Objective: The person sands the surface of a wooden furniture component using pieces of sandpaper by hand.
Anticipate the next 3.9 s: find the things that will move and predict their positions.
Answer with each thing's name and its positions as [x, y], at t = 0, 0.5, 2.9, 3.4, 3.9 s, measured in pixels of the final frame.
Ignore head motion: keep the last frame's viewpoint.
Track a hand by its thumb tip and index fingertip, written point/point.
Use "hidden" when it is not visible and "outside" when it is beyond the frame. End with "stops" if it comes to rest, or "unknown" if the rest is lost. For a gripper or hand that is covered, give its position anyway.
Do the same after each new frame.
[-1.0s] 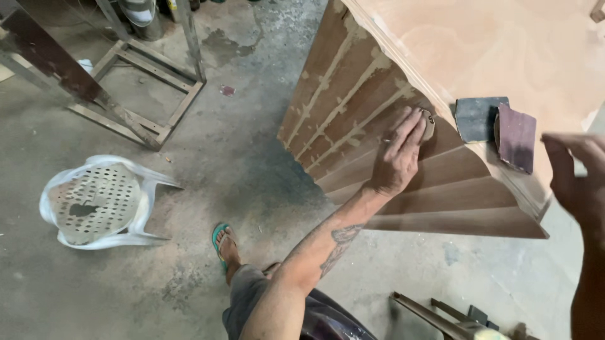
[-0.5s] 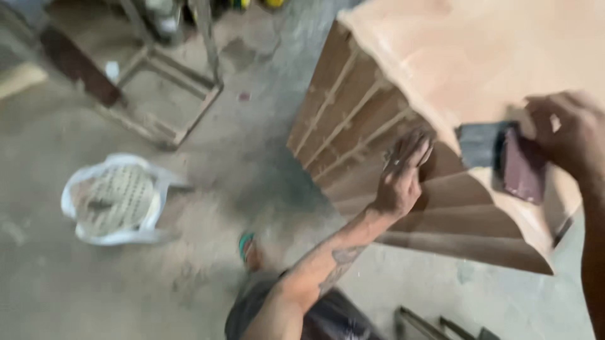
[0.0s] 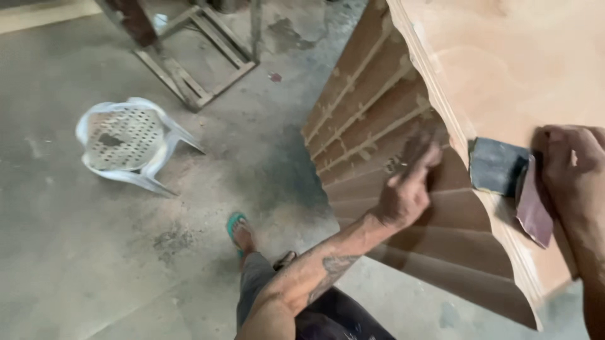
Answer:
folded maroon sandpaper with tan printed backing: [422, 147] [413, 157] [409, 158] [398, 164] [375, 166]
left hand: [417, 165]/[432, 143] [413, 166]/[427, 146] [416, 185]/[428, 155] [403, 195]/[412, 176] [380, 193]/[391, 171]
right hand: [554, 133]/[548, 144] [563, 132]/[550, 137] [527, 171]/[528, 179] unknown

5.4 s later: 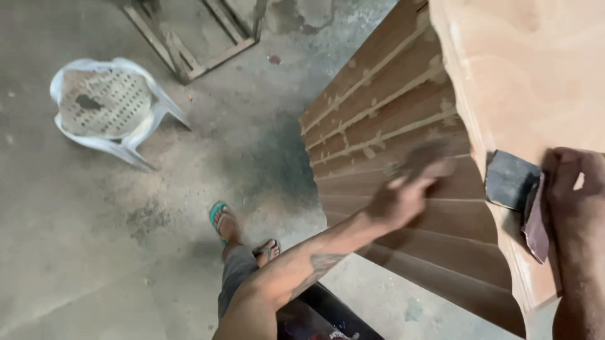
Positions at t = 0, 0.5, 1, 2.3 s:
folded maroon sandpaper with tan printed backing: [430, 157] [322, 196] [280, 165] [345, 195]
left hand: [416, 174]/[442, 152] [328, 206]/[332, 197] [291, 150]/[296, 139] [337, 131]/[340, 133]
right hand: [564, 153]/[559, 156] [580, 163]/[586, 162] [429, 247]/[436, 220] [343, 198]/[340, 201]

